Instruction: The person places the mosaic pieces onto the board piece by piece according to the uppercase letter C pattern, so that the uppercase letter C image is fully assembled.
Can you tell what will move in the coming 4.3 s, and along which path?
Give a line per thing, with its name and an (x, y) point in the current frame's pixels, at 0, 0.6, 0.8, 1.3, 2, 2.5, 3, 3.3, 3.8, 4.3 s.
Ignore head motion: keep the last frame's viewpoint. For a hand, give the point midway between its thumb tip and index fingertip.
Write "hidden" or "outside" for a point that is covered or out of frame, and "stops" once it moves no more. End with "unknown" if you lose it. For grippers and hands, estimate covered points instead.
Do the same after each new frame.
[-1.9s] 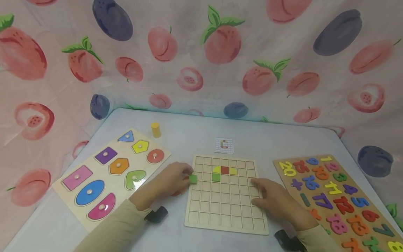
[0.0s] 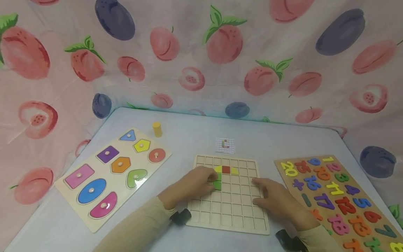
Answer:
red quarter-circle mosaic piece: hidden hidden hidden hidden hidden (188, 179) (189, 178) (187, 175) (183, 172) (182, 175)
left hand: (217, 182) (217, 182) (217, 182) (213, 180) (195, 174) (189, 174) (191, 173) (190, 172) (188, 171) (182, 173)

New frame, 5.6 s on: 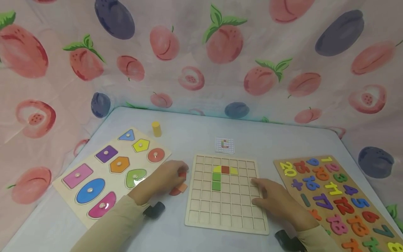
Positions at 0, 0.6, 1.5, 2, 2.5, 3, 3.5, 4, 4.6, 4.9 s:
red quarter-circle mosaic piece: (183, 173) (188, 173) (209, 183) (212, 187) (214, 192) (216, 194) stops
left hand: (187, 174) (194, 175) (213, 187) (217, 191) (220, 194) (221, 195) (220, 194) stops

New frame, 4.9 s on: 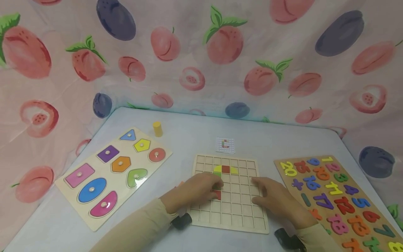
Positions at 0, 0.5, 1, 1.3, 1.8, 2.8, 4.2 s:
left hand: (221, 191) (220, 188) (215, 186) (202, 177) (188, 180) (186, 182) (182, 178)

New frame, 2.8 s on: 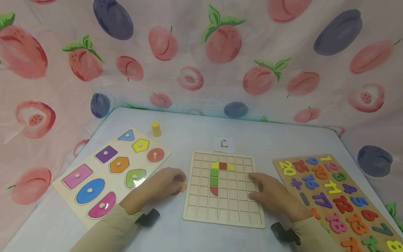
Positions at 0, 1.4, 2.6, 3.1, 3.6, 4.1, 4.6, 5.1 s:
orange square mosaic piece: (183, 186) (180, 179) (200, 183) (215, 189) (221, 191) stops
left hand: (185, 183) (181, 178) (200, 181) (216, 189) (221, 189) stops

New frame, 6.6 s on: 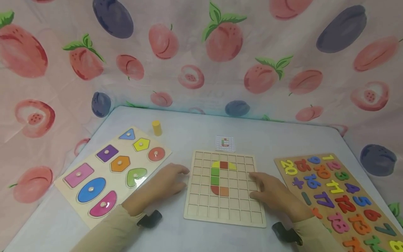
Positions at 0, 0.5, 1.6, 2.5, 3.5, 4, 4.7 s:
red quarter-circle mosaic piece: (175, 189) (175, 189) (179, 185) (184, 183) (199, 181) (213, 183) (224, 188)
left hand: (188, 178) (181, 183) (181, 183) (185, 181) (200, 180) (212, 183) (225, 186)

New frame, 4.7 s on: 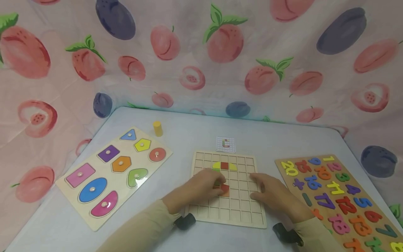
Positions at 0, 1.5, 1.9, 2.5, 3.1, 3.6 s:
red quarter-circle mosaic piece: (225, 188) (233, 191) stops
left hand: (226, 187) (234, 190) stops

